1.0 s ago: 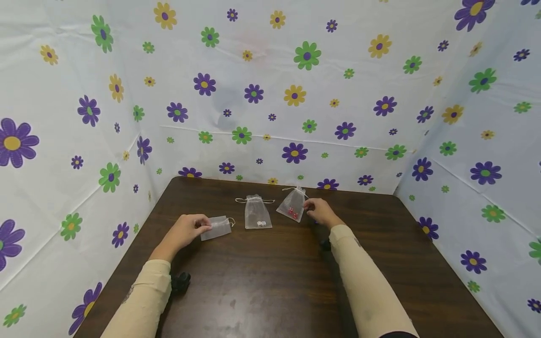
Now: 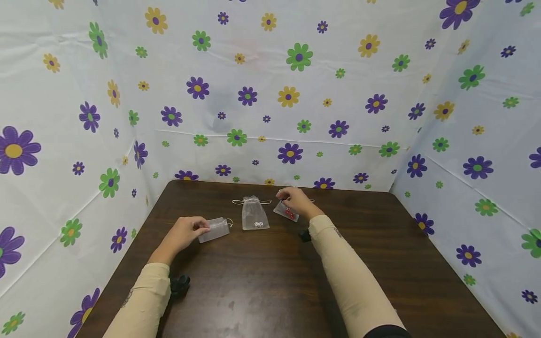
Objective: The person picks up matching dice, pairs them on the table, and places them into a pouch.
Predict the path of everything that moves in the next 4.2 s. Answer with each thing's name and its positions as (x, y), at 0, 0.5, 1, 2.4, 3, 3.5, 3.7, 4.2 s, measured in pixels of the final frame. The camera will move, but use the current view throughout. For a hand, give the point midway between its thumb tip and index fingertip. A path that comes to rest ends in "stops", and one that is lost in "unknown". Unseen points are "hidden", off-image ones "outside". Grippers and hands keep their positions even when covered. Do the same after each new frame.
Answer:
right hand: (280, 201) (270, 200) (254, 200) (220, 209) (220, 209) (235, 209) (242, 209) (275, 212)

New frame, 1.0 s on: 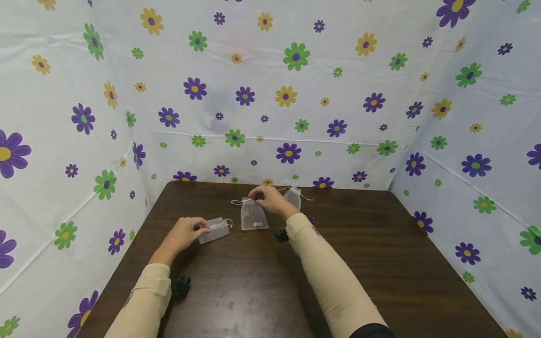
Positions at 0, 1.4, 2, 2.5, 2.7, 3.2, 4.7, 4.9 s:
right hand: (252, 200) (218, 210) (218, 210) (233, 209) (240, 210) (274, 212) (309, 220) (310, 220)

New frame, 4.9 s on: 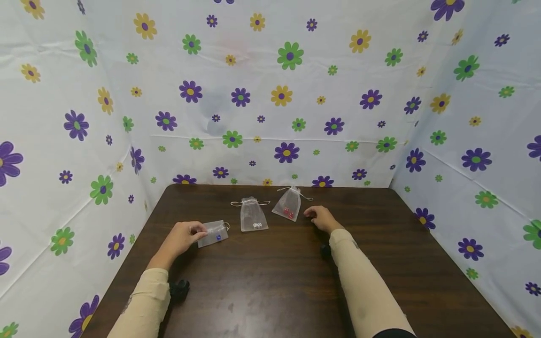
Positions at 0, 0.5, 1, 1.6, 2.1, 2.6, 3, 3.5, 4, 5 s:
right hand: (309, 220) (305, 217) (298, 209) (285, 205) (282, 202) (278, 202) (274, 201) (271, 200) (266, 199) (259, 198)

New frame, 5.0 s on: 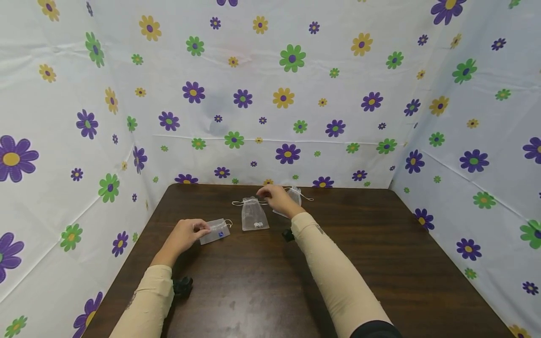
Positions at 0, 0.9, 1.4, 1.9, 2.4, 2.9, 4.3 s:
sheer white drawstring pouch: (215, 231) (215, 231) (215, 231) (215, 231) (215, 231) (214, 231) (210, 219)
blue die: (221, 235) (221, 235) (221, 235) (221, 235) (221, 235) (221, 235) (213, 224)
blue die: hidden hidden hidden hidden hidden (225, 231) (218, 222)
left hand: (207, 233) (207, 233) (207, 233) (208, 233) (208, 233) (209, 233) (198, 208)
right hand: (260, 198) (250, 199) (243, 201) (232, 204) (221, 209) (214, 213) (222, 205)

